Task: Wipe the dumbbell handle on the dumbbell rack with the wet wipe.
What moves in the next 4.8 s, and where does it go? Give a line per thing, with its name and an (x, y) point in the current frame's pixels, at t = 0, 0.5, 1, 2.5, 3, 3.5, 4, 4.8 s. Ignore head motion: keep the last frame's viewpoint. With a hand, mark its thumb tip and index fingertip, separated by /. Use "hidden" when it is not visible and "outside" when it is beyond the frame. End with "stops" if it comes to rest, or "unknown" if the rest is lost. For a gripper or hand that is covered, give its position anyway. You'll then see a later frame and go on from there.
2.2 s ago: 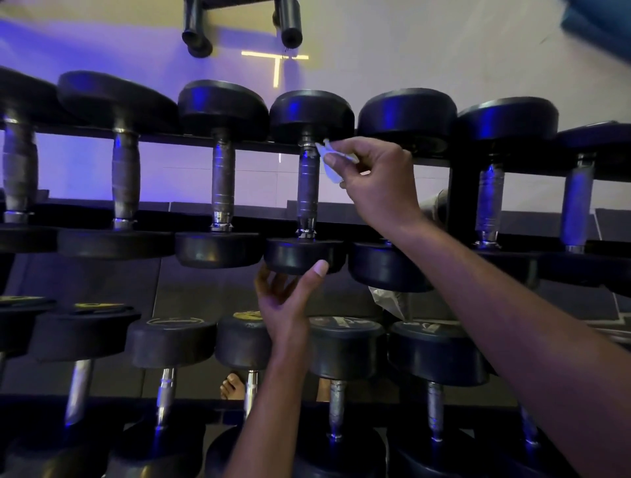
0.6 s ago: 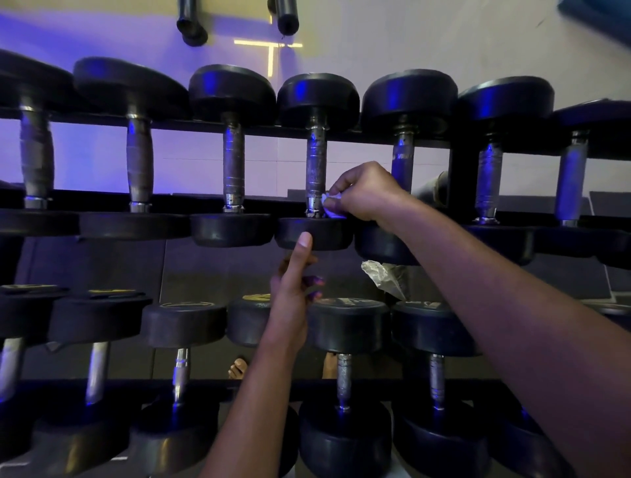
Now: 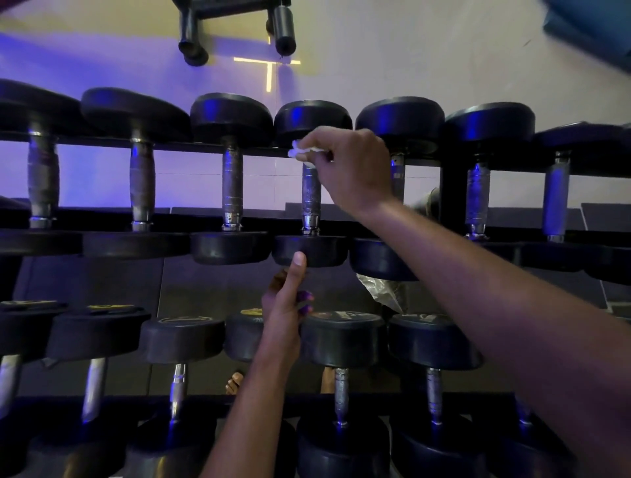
white wet wipe: (302, 153) (298, 190) (301, 220) (374, 225) (410, 223) (400, 216) (401, 160) (419, 161)
black dumbbell with worn handle: (397, 182) (397, 182) (397, 182) (402, 157) (398, 187) (399, 183) (400, 191) (399, 188)
left hand: (303, 259)/(306, 273) (299, 259)/(302, 271) (298, 261)/(307, 275) (416, 258)/(357, 257) (418, 258)/(357, 258) (420, 260)/(359, 256) (427, 262)/(355, 253) (424, 262)/(363, 254)
right hand: (304, 148)/(303, 143) (310, 179)/(297, 188) (298, 218)/(297, 219) (379, 222)/(380, 215) (408, 230)/(413, 227) (395, 230)/(402, 217) (395, 160)/(397, 156) (404, 179)/(406, 162)

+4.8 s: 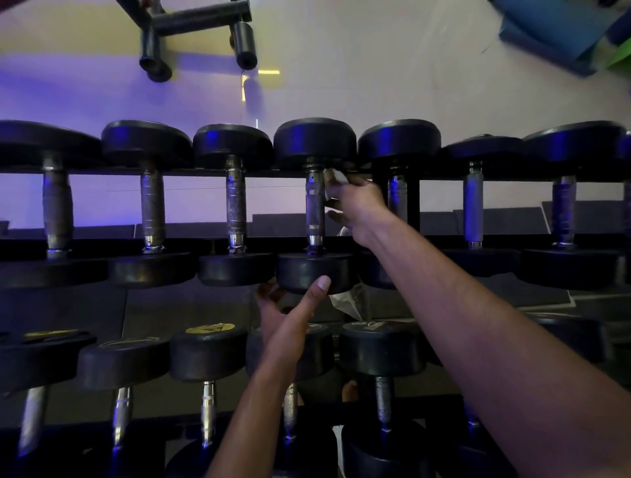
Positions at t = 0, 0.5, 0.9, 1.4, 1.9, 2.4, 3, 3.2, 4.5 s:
white wet wipe: (337, 176) (328, 182) (327, 234) (295, 180) (299, 223) (320, 188) (315, 179) (314, 174) (326, 184)
black dumbbell with worn handle: (314, 205) (316, 206) (316, 206) (314, 207) (314, 229) (313, 209) stops
left hand: (328, 279)/(288, 270) (327, 282)/(287, 272) (325, 281)/(290, 270) (325, 281)/(284, 270) (324, 283)/(283, 271) (352, 295)/(294, 275) (278, 275)/(334, 276) (306, 275)/(322, 274) (322, 275)/(306, 270)
right hand: (324, 194)/(325, 178) (319, 176)/(327, 172) (323, 234)/(331, 238) (312, 179)/(298, 181) (309, 212)/(303, 217) (328, 190)/(324, 181) (325, 179)/(316, 167) (326, 175)/(317, 165) (325, 200)/(328, 193)

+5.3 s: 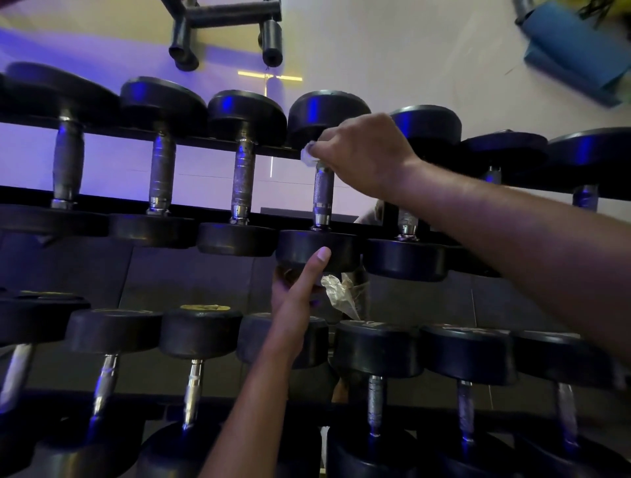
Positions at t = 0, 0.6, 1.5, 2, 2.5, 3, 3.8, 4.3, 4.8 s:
white wet wipe: (309, 155) (307, 182) (400, 204) (411, 225) (389, 230) (419, 230) (422, 166) stops
black dumbbell with chrome handle: (408, 217) (408, 217) (408, 217) (425, 192) (432, 162) (427, 195) stops
left hand: (327, 253)/(309, 255) (326, 259)/(308, 254) (384, 287)/(364, 295) (424, 259)/(386, 270) (423, 261)/(382, 260) (424, 262)/(385, 260) (425, 265)/(381, 261) (424, 264)/(386, 262) (427, 262)/(377, 259)
right hand: (336, 150)/(328, 160) (323, 167)/(311, 174) (396, 201)/(400, 190) (427, 225)/(411, 217) (386, 229)/(394, 216) (419, 233)/(425, 231) (425, 165)/(428, 165) (415, 161)/(419, 163) (419, 163)/(423, 169)

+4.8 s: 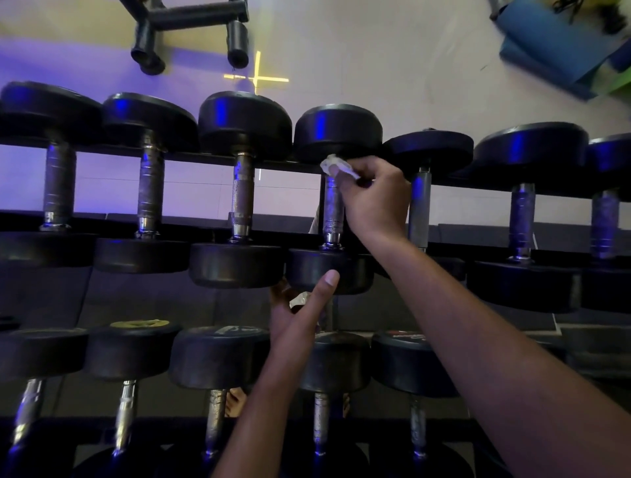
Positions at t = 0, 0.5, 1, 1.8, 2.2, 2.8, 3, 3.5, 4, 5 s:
white wet wipe: (336, 167) (353, 179) (350, 182) (315, 164) (317, 190) (322, 211) (353, 182) (368, 183) (344, 167) (345, 234)
black dumbbell with chrome handle: (333, 202) (334, 200) (334, 201) (335, 203) (334, 207) (334, 189) (334, 202) stops
left hand: (334, 275)/(303, 270) (331, 277)/(311, 275) (331, 279)/(313, 276) (337, 282)/(312, 278) (338, 280)/(305, 269) (352, 295)/(311, 278) (366, 307)/(308, 277) (329, 290)/(314, 277) (333, 280)/(331, 280) (329, 283)/(328, 288)
right hand: (336, 166)/(342, 172) (351, 190)/(350, 179) (340, 178)/(344, 185) (323, 163)/(323, 168) (341, 170)/(326, 183) (327, 205)/(332, 215) (362, 179)/(355, 182) (373, 177)/(370, 174) (354, 168)/(348, 159) (334, 238)/(346, 237)

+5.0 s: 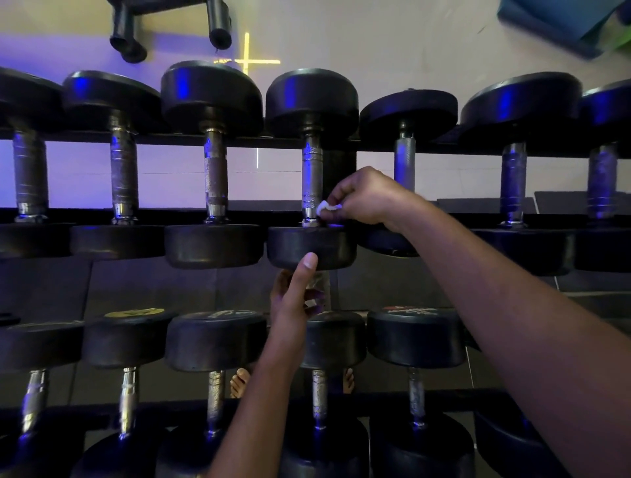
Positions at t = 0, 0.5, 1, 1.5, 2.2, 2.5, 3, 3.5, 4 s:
white wet wipe: (327, 209) (329, 147) (290, 140) (294, 183) (296, 220) (333, 203) (459, 196) (432, 180) (385, 218)
black dumbbell with chrome handle: (313, 175) (312, 175) (312, 175) (315, 187) (310, 135) (314, 176) stops
left hand: (310, 258)/(315, 266) (310, 260)/(308, 260) (310, 260)/(307, 265) (315, 261)/(308, 269) (310, 265)/(307, 276) (323, 293)/(322, 295) (433, 253)/(415, 264) (445, 239)/(391, 235) (441, 242)/(389, 235)
right hand: (316, 213)/(329, 212) (323, 151)/(333, 146) (301, 135)/(293, 135) (303, 165)/(293, 174) (297, 222)/(291, 221) (336, 201)/(339, 196) (467, 196)/(458, 182) (442, 186)/(434, 173) (387, 215)/(393, 207)

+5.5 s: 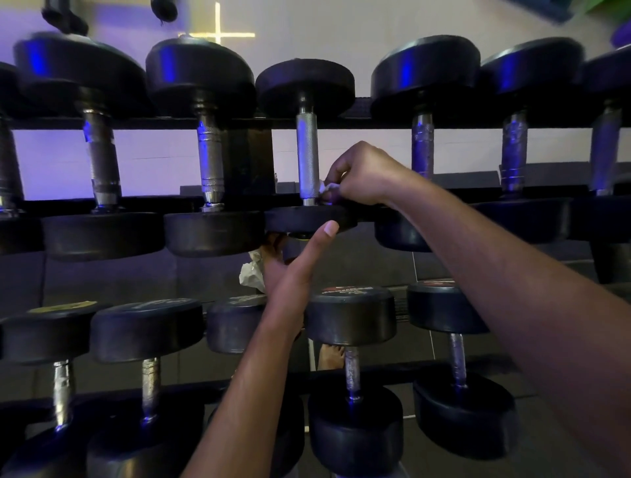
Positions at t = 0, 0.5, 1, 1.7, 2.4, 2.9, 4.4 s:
white wet wipe: (328, 188) (313, 186) (304, 188) (296, 127) (313, 114) (313, 110) (326, 188)
right hand: (323, 196)/(327, 194) (304, 192)/(307, 184) (314, 181)/(301, 186) (305, 109)/(310, 116) (311, 103)/(318, 119) (297, 106)/(316, 122) (314, 195)/(338, 201)

